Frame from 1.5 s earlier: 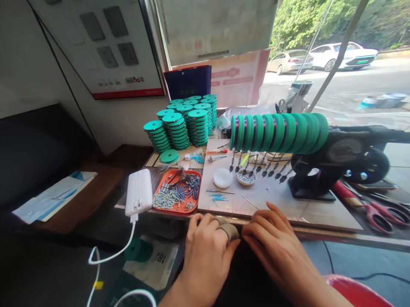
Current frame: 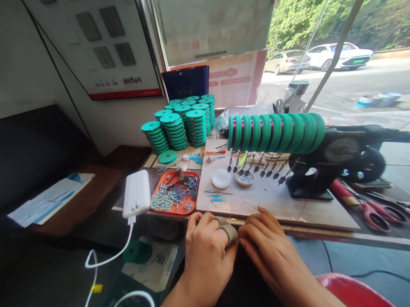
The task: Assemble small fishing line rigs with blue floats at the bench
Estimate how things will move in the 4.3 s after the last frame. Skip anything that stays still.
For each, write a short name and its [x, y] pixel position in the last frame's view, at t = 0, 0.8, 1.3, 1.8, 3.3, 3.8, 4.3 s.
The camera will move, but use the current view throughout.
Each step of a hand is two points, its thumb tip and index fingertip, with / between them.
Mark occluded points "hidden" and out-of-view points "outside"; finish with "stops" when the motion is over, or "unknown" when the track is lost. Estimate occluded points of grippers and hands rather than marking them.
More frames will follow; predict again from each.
small blue float tube: hidden [236, 233] [234, 235] hidden [231, 225] [231, 224] [233, 232]
left hand: [233, 237]/[234, 247] [230, 240]/[231, 228] [225, 235]/[227, 238] [232, 235]/[235, 232] [190, 204]/[190, 205] [186, 194]/[190, 193] [219, 225]/[207, 219]
right hand: [245, 236]/[242, 246] [250, 231]/[245, 238] [242, 236]/[235, 234] [244, 231]/[242, 238] [241, 229]/[235, 224] [239, 227]/[235, 226] [243, 236]/[238, 236]

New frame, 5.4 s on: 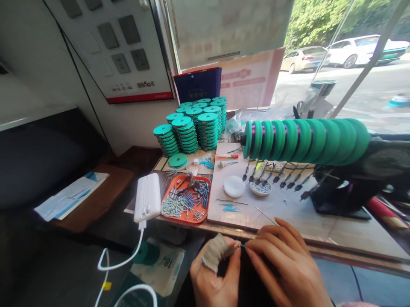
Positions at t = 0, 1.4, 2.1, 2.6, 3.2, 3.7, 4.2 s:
small blue float tube: [243, 246] [221, 226] hidden hidden hidden hidden hidden
left hand: [234, 249]/[236, 245] [210, 224]/[216, 221] [210, 231]/[216, 227] [237, 260]/[238, 239] [231, 249]/[228, 228] [229, 251]/[228, 224] [218, 252]/[230, 220]
right hand: [253, 251]/[247, 252] [264, 249]/[263, 246] [267, 247]/[264, 246] [246, 222]/[242, 229] [241, 222]/[238, 229] [241, 221]/[237, 229] [273, 217]/[271, 230]

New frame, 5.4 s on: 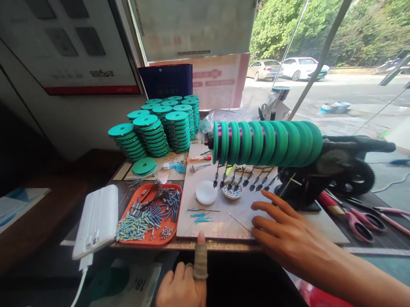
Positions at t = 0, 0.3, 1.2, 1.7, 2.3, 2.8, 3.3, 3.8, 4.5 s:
thin fishing line rig with dark weight: hidden hidden [274, 191] hidden hidden hidden hidden [275, 209] [282, 216]
left hand: [189, 272]/[204, 237] [191, 270]/[205, 238] [258, 269]/[250, 261] [255, 234]/[255, 226] [269, 250]/[264, 251] [272, 255]/[249, 220] [285, 262]/[276, 275] [274, 264]/[268, 260] [275, 272]/[276, 273]
right hand: [259, 228]/[259, 242] [258, 229]/[260, 243] [271, 242]/[275, 258] [268, 240]/[262, 245] [267, 244]/[269, 260] [270, 248]/[276, 264] [272, 249]/[278, 268] [294, 249]/[282, 247] [274, 269]/[269, 272]

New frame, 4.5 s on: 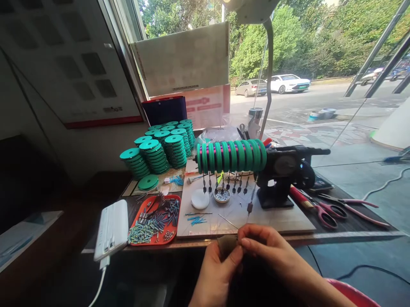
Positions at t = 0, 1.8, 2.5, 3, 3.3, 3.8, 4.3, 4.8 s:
thin fishing line rig with dark weight: [250, 207] [263, 210] [241, 203] [249, 206] [257, 209] [262, 212] [261, 211] hidden
left hand: [244, 246]/[249, 250] [267, 263]/[259, 255] [230, 235]/[226, 235] [246, 243]/[242, 247] [249, 249]/[252, 250] [264, 258]/[266, 257] [261, 255]/[257, 255] [247, 240]/[249, 245]

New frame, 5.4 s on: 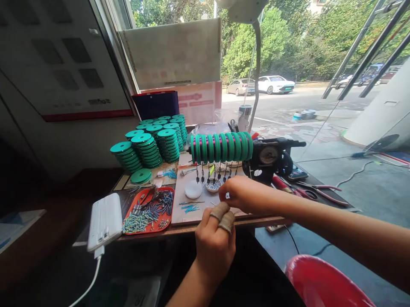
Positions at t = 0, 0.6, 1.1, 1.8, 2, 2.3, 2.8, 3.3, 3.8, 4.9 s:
left hand: [229, 218]/[238, 214] [244, 228]/[242, 228] [255, 234]/[250, 233] [240, 224]/[236, 230] [241, 220]/[239, 224] [234, 216]/[240, 218] [236, 221]/[242, 224] [246, 230]/[239, 232] [249, 232]/[243, 235] [224, 231]/[231, 221]
right hand: [225, 202]/[224, 206] [246, 237]/[244, 236] [255, 239]/[251, 250] [229, 213]/[232, 222] [233, 210]/[234, 219] [229, 199]/[227, 204] [230, 203]/[226, 206] [243, 224]/[243, 234] [248, 223]/[248, 232] [209, 209]/[212, 214]

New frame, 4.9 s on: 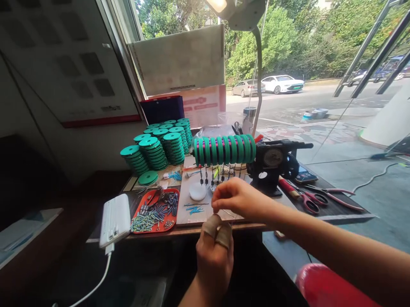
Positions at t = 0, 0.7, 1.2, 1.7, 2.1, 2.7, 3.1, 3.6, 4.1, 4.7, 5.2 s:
left hand: [227, 233]/[234, 223] [235, 230]/[231, 228] [240, 233]/[237, 232] [222, 229]/[230, 226] [228, 227]/[225, 230] [221, 226]/[226, 231] [230, 228]/[225, 232] [222, 228]/[227, 230] [229, 229]/[226, 229] [226, 232]/[234, 232] [226, 229]/[225, 230]
right hand: [212, 210]/[214, 215] [243, 253]/[234, 251] [240, 255]/[244, 266] [205, 206]/[207, 212] [236, 245]/[229, 244] [208, 208]/[208, 212] [233, 252]/[228, 254] [206, 208]/[207, 212] [240, 249]/[227, 243] [234, 269]/[240, 281] [214, 214]/[212, 217]

